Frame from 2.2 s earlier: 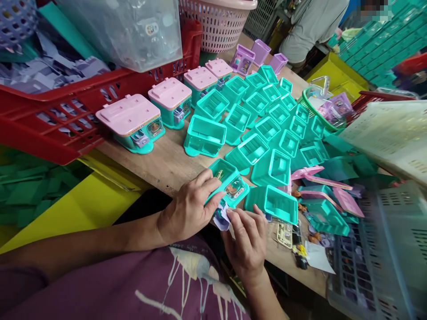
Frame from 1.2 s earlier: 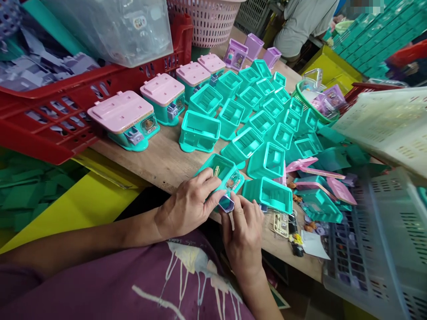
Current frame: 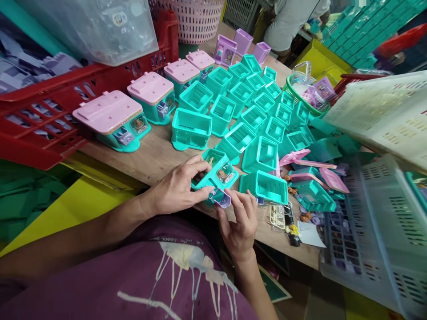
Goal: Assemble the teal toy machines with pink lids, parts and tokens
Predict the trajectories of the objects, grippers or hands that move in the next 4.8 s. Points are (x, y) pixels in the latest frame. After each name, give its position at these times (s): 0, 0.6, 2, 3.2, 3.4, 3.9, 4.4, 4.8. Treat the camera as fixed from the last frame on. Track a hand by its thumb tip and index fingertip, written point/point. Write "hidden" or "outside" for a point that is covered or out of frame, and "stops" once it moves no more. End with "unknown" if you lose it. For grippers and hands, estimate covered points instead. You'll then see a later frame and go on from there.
teal toy machine body: (216, 175) (214, 174) (216, 176) (229, 181) (230, 181) (216, 184) (215, 187) (217, 191)
small purple chute part: (222, 198) (213, 201) (217, 198) (228, 211) (228, 210) (207, 207) (204, 206) (204, 210)
pale yellow plastic parts frame: (209, 163) (209, 163) (210, 166) (227, 178) (228, 178) (219, 181) (213, 182) (215, 189)
left hand: (211, 187)/(213, 179) (209, 186)/(209, 180) (211, 190)/(212, 189) (220, 205)/(225, 204) (222, 205)/(227, 202) (204, 213)/(219, 206) (208, 215)/(210, 166) (210, 203)/(211, 167)
right hand: (222, 205)/(225, 191) (217, 208)/(217, 194) (218, 207)/(223, 197) (221, 218)/(228, 209) (220, 217)/(227, 208) (212, 209)/(217, 193) (202, 206)/(209, 194) (204, 206)/(205, 196)

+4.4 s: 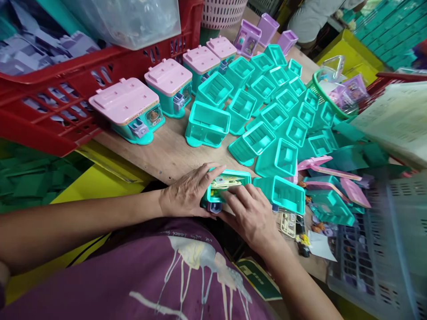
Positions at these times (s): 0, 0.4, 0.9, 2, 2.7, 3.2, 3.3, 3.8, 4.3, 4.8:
teal toy machine body: (227, 188) (229, 193) (226, 182) (228, 172) (245, 180) (235, 181) (235, 181) (231, 181) (222, 186) (225, 181)
small purple chute part: (215, 207) (215, 212) (215, 194) (216, 184) (216, 184) (216, 183) (216, 183) (218, 184) hidden hidden
pink toy lid: (314, 163) (314, 163) (314, 163) (314, 163) (314, 163) (330, 159) (336, 165) (238, 162) (229, 171) (228, 169)
pale yellow plastic parts frame: (225, 183) (227, 190) (225, 177) (231, 170) (235, 171) (238, 172) (238, 172) hidden hidden hidden
left hand: (220, 218)/(227, 168) (223, 207)/(228, 169) (216, 201)/(229, 162) (222, 187)/(231, 138) (263, 179)/(290, 178) (333, 172)/(329, 167) (343, 170)/(339, 173) (253, 166)/(259, 156) (227, 192)/(238, 154) (220, 193)/(232, 153)
right hand: (216, 209)/(222, 197) (217, 209)/(218, 198) (215, 199)/(222, 192) (282, 228)/(283, 220) (263, 192)/(265, 181) (336, 160)/(326, 156) (350, 164)/(342, 159) (261, 160)/(253, 153) (228, 184)/(236, 154) (227, 187)/(235, 155)

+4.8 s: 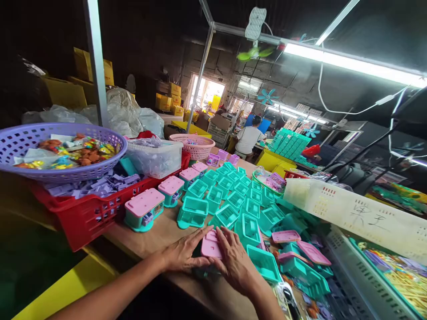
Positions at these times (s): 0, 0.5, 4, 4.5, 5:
left hand: (207, 266)/(213, 228) (203, 272)/(202, 236) (209, 147)/(210, 144) (204, 147)/(205, 147) (202, 152)/(201, 153)
right hand: (213, 261)/(215, 229) (204, 280)/(217, 230) (205, 166)/(208, 164) stops

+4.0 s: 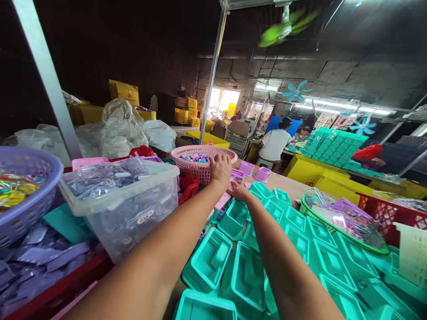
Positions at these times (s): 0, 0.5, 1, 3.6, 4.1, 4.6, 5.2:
teal toy machine body: (206, 308) (206, 308) (206, 308) (206, 308) (206, 308) (206, 308) outside
left hand: (229, 163)/(230, 159) (221, 164)/(222, 164) (218, 172)/(217, 173) unknown

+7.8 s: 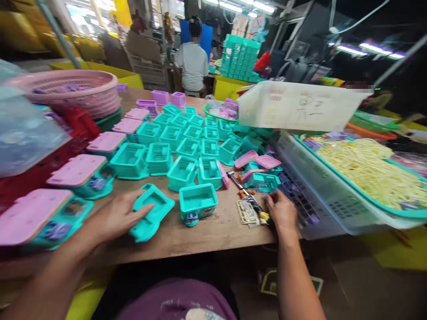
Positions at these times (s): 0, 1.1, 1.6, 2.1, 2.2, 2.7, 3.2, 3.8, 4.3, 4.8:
teal toy machine body: (151, 212) hidden (266, 243) (272, 195) (271, 194) (273, 197) (271, 201) (268, 201) stops
small orange toy figure: hidden hidden (269, 241) (280, 196) (279, 196) (278, 200) (276, 203) (273, 201) stops
clear plastic window piece: hidden (280, 204) (270, 201) (284, 198) (285, 197) (297, 202) (299, 205) (293, 202) (292, 201) (289, 199)
right hand: (270, 197)/(273, 200) (273, 200)/(275, 197) (269, 200)/(274, 201) (296, 202)/(290, 201) (295, 203)/(289, 198) (300, 199)/(295, 198) (295, 202)/(302, 193) (292, 202)/(297, 188) (295, 202)/(298, 187) (290, 197)/(289, 198)

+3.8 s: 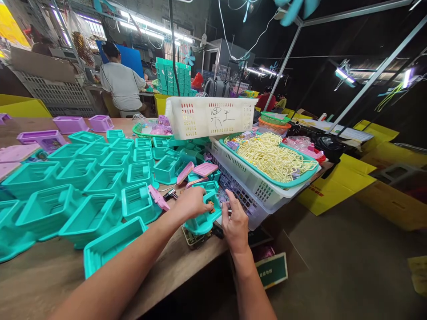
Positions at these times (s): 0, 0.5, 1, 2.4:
teal toy machine body: (202, 213) (203, 211) (204, 214) (198, 221)
clear plastic window piece: (225, 204) (224, 203) (223, 202) (208, 220)
left hand: (213, 206)/(204, 203) (212, 204)/(205, 203) (214, 208)/(204, 205) (204, 230)/(203, 216)
right hand: (225, 205)/(226, 190) (227, 204)/(227, 188) (223, 201)/(224, 201) (206, 230)/(202, 204)

